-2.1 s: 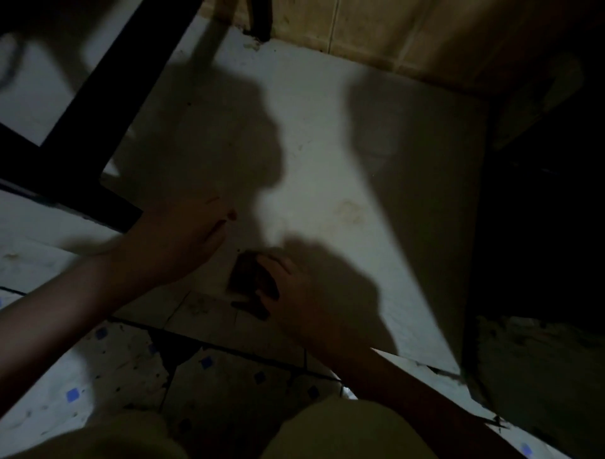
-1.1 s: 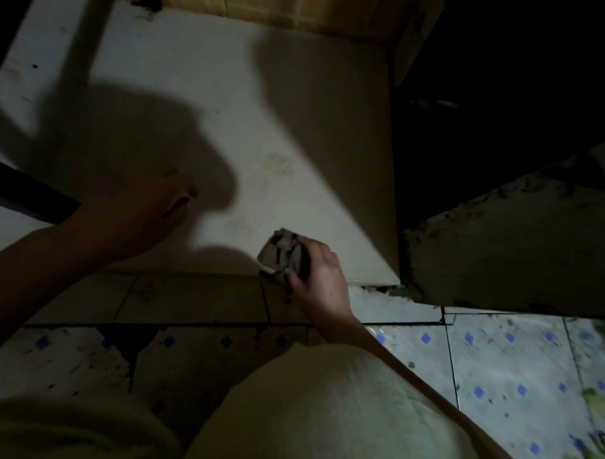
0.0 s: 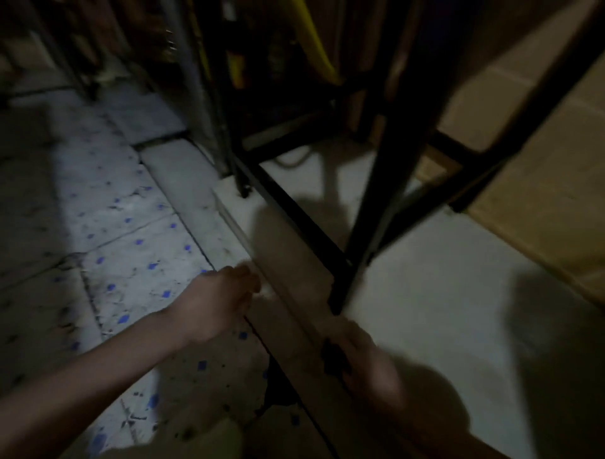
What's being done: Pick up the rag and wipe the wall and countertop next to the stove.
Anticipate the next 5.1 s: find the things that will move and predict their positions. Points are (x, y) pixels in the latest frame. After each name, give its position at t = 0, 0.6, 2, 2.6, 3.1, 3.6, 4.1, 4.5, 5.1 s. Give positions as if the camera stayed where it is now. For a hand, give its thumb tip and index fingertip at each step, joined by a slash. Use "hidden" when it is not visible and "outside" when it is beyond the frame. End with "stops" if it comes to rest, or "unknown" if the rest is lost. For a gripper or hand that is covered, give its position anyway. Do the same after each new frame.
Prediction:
grey-brown rag: (334, 357) (187, 232) hidden hidden hidden hidden outside outside outside
left hand: (251, 290)/(262, 286) (21, 166)/(34, 161) unknown
right hand: (336, 357)/(329, 325) (186, 245)/(175, 208) unknown

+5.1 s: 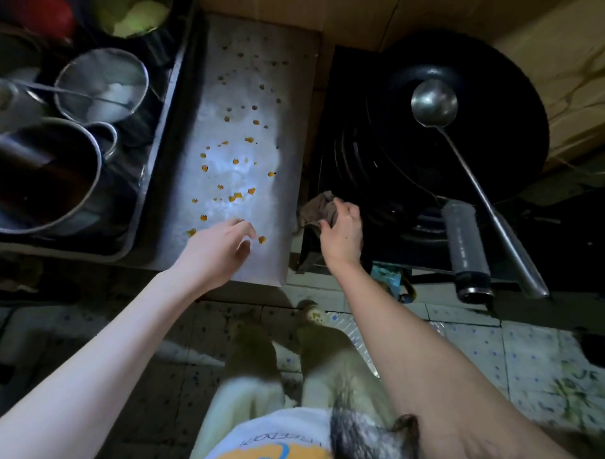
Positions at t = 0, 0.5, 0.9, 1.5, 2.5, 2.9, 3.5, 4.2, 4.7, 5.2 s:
grey-brown rag: (318, 210) (352, 232) (322, 219) (249, 240) (203, 215) (209, 203) (168, 197) (210, 152) (251, 134) (226, 132)
left hand: (247, 237)/(253, 231) (219, 219)/(227, 215) (190, 220)/(201, 214) (143, 253)/(152, 245) (110, 250)/(118, 238) (124, 236)/(132, 226) (134, 224)/(140, 214) (150, 190)/(157, 183) (168, 176)/(174, 170) (179, 145)/(182, 141)
right hand: (323, 220)/(336, 196) (353, 241)/(366, 230) (325, 222)/(335, 200) (251, 247)/(265, 224) (203, 222)/(218, 197) (213, 205)/(219, 181) (168, 203)/(165, 176) (212, 156)/(223, 134) (253, 134)/(262, 111) (232, 134)/(232, 110)

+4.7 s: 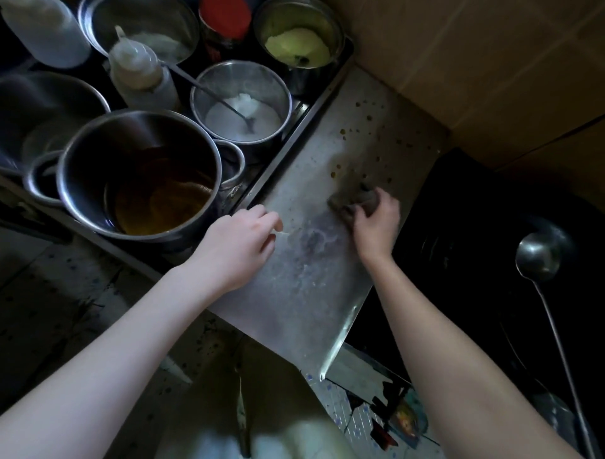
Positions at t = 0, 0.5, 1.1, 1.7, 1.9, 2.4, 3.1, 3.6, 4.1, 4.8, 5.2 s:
grey-brown rag: (354, 203) (330, 190) (343, 172) (378, 140) (424, 139) (352, 128) (345, 136) (339, 141) (388, 123) (304, 219) (262, 226)
left hand: (275, 231)/(280, 223) (299, 203)/(300, 196) (319, 174)/(320, 165) (331, 152)/(330, 143) (328, 146)/(327, 136) (331, 154)/(330, 146) (321, 150)/(320, 142) (316, 155)/(316, 147) (305, 174)/(305, 165) (251, 252)/(254, 243) (223, 266)/(226, 253)
right hand: (357, 206)/(375, 188) (335, 196)/(346, 173) (346, 179)/(356, 155) (381, 143)/(396, 124) (426, 140)/(438, 128) (361, 134)/(360, 108) (353, 144)/(350, 119) (345, 152)/(348, 127) (391, 129)/(403, 113) (317, 225)/(320, 200) (271, 235)/(272, 208)

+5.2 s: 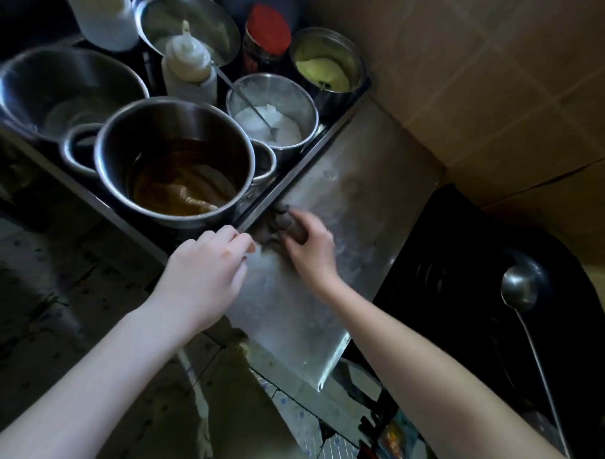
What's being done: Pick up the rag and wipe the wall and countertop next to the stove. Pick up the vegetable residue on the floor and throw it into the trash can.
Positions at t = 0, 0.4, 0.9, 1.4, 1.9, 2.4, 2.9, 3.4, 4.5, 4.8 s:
grey-brown rag: (282, 226) (312, 204) (246, 296) (304, 238) (283, 246) (275, 276) (300, 333) (300, 333) hidden hidden
left hand: (247, 257)/(250, 246) (220, 276)/(224, 262) (194, 285)/(201, 271) (188, 287)/(197, 274) (200, 249)/(207, 235) (254, 251)/(263, 241) (294, 323)/(299, 323) outside outside outside
right hand: (284, 238)/(288, 212) (318, 210)/(327, 193) (264, 310)/(260, 278) (307, 243)/(321, 226) (291, 250)/(297, 227) (281, 288)/(290, 263) (302, 345)/(333, 327) outside outside outside

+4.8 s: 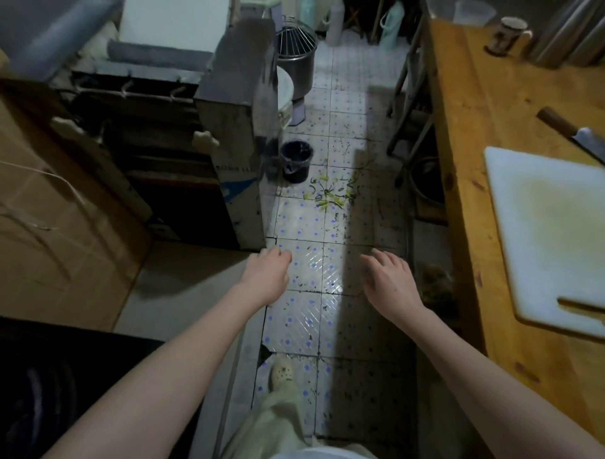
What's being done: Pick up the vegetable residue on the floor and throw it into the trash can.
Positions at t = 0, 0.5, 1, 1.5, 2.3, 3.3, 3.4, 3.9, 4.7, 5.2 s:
left hand: (283, 267)/(287, 256) (288, 198)/(292, 193) (320, 136)/(322, 134) (319, 113)/(321, 112) (314, 154)/(316, 154) (310, 193)/(311, 190) (309, 195)/(310, 194) (314, 186)/(316, 182) (305, 184)/(307, 183) (300, 185)/(303, 183)
right hand: (365, 276)/(361, 252) (364, 212)/(361, 193) (382, 156)/(379, 146) (374, 123)/(372, 113) (347, 159)/(344, 151) (334, 193)/(331, 189) (334, 196)/(330, 192) (335, 197)/(332, 192) (319, 180)/(319, 173) (315, 179)/(314, 179)

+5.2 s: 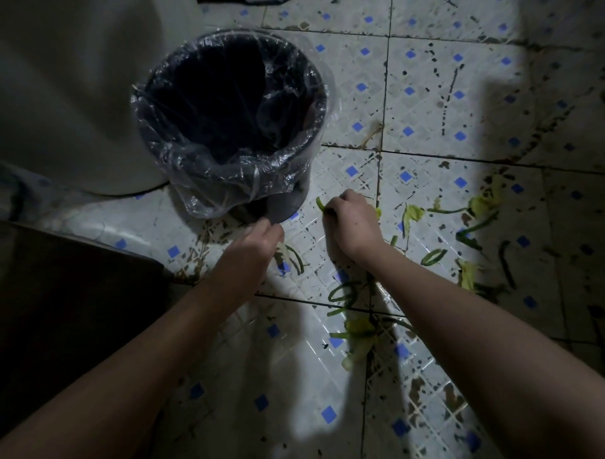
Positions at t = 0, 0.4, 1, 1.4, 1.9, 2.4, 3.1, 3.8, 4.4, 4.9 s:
pale lettuce piece with green strip: (285, 257) (296, 258) (328, 193) (248, 117) (203, 139) (187, 144) (174, 133) stops
lettuce leaf with curled pepper strip: (327, 207) (338, 216) (379, 154) (354, 115) (216, 62) hidden hidden hidden hidden hidden
broad lettuce scrap with pepper strips: (358, 334) (358, 334) (358, 334) (358, 334) (358, 334) (358, 334) (358, 334) (358, 334) (360, 333) (333, 322)
long lettuce scrap with green strips: (418, 312) (418, 312) (418, 312) (418, 312) (418, 312) (418, 312) (418, 312) (418, 312) (408, 305) (380, 283)
left hand: (265, 250)/(276, 245) (283, 250)/(290, 246) (302, 182)/(314, 169) (190, 110)/(213, 81) (143, 136)/(168, 95) (122, 139)/(143, 104) (277, 241)/(305, 204) (370, 351)/(366, 293) (327, 364)/(349, 349) (318, 312)/(330, 302)
right hand: (333, 212)/(329, 206) (360, 215)/(347, 209) (405, 155)/(391, 147) (377, 113)/(365, 108) (239, 52)/(227, 47) (293, 107)/(275, 101) (409, 243)/(392, 221) (444, 310)/(425, 292) (419, 308)/(408, 285) (383, 292)/(371, 254)

